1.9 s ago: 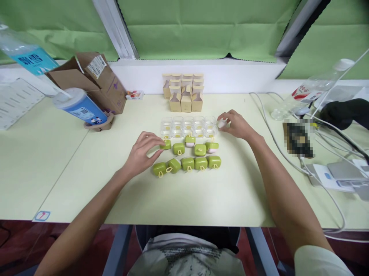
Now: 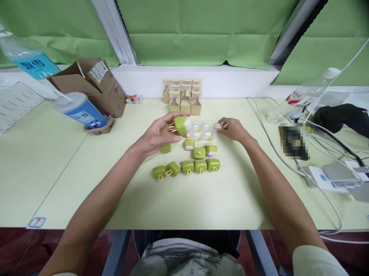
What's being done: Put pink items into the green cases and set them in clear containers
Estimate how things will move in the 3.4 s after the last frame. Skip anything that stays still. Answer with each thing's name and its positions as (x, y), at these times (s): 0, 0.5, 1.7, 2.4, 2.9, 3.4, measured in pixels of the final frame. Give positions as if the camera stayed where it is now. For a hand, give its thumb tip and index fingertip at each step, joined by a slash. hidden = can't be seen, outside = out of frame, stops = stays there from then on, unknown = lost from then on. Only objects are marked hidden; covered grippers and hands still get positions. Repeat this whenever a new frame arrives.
green case with yellow loop: (180, 125) (185, 126) (176, 136) (178, 148) stops
small pale pink rounded item: (189, 125) (192, 125) (232, 101) (227, 127) stops
left hand: (186, 137)/(189, 118) (188, 123)/(192, 117) (182, 142)/(185, 128) (167, 149)/(184, 150) (173, 150)/(181, 144) (164, 149)/(164, 145)
right hand: (217, 129)/(218, 123) (189, 135)/(179, 116) (228, 99)/(228, 96) (225, 132)/(225, 126) (221, 127)/(222, 116) (192, 146)/(190, 145)

